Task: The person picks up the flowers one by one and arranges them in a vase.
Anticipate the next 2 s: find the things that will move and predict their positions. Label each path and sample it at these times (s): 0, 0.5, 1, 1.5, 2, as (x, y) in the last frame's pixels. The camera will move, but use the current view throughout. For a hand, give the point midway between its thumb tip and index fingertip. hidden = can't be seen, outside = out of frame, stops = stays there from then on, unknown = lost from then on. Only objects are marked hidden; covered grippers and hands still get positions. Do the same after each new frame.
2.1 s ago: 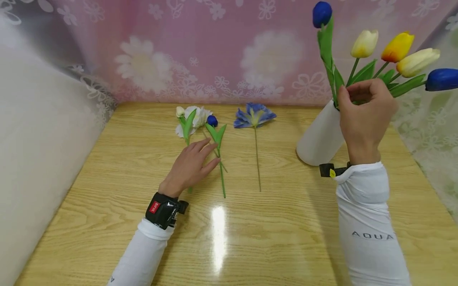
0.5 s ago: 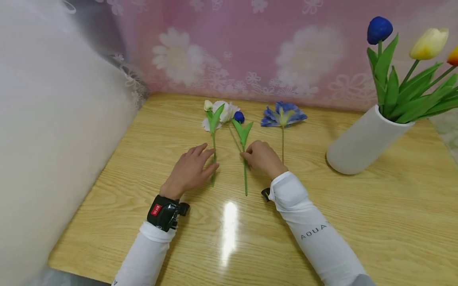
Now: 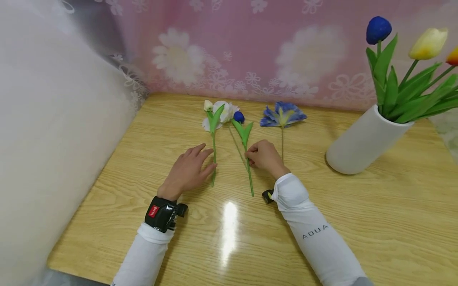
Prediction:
blue tulip with green leaves: (245, 138) (264, 113) (313, 79) (368, 56) (397, 48)
left hand: (217, 158) (227, 153) (243, 149) (257, 142) (263, 139)
right hand: (248, 156) (266, 140) (308, 116) (354, 97) (385, 84)

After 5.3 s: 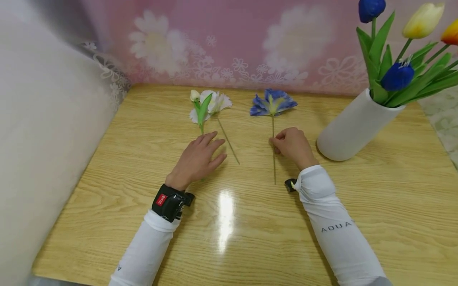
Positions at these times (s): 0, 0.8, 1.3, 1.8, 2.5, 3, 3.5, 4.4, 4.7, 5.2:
blue iris flower: (273, 114) (291, 81) (372, 47) outside outside outside outside (437, 37) stops
left hand: (228, 148) (232, 147) (238, 146) (241, 144) stops
right hand: (274, 142) (289, 127) (333, 102) (394, 84) outside (446, 76) (415, 83) (307, 131) (279, 133) (242, 140)

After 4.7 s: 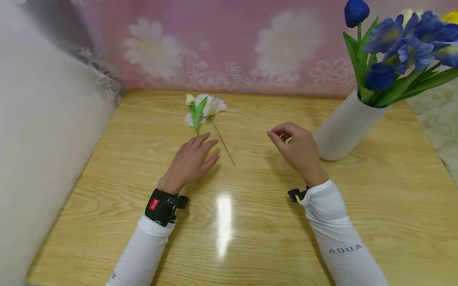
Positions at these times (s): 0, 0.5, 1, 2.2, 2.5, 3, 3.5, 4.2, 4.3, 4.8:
white iris flower: (212, 110) (212, 110) (211, 111) (225, 85) (240, 72) (271, 59) (314, 49) (432, 34) (453, 34) outside
left hand: (221, 149) (212, 150) (208, 152) (214, 153) unknown
right hand: (272, 134) (238, 142) (227, 144) (243, 129) (256, 119) (279, 110) (308, 100) (373, 76) (379, 73) (397, 73)

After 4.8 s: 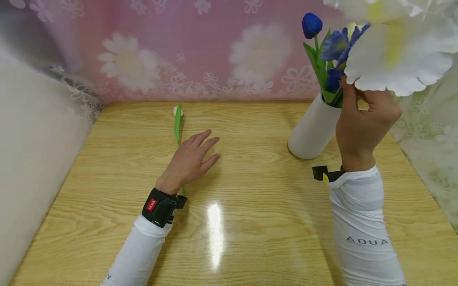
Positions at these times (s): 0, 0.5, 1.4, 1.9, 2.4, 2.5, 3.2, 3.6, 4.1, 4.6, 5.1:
white iris flower: (394, 44) (376, 48) (365, 62) (316, 78) stops
right hand: (347, 78) (355, 84) (343, 106) (321, 121) (271, 138) (264, 140) (220, 154) (199, 159) (187, 159) (180, 163) (185, 154)

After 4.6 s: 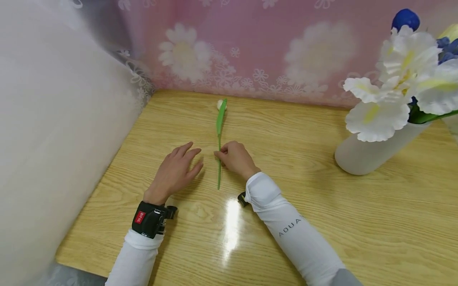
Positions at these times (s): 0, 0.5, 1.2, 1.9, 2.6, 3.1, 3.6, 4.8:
white tulip with green leaves: (219, 132) (222, 122) (250, 85) (338, 79) outside outside outside outside
right hand: (219, 157) (225, 149) (254, 129) (330, 118) (415, 98) (452, 72) outside (431, 118)

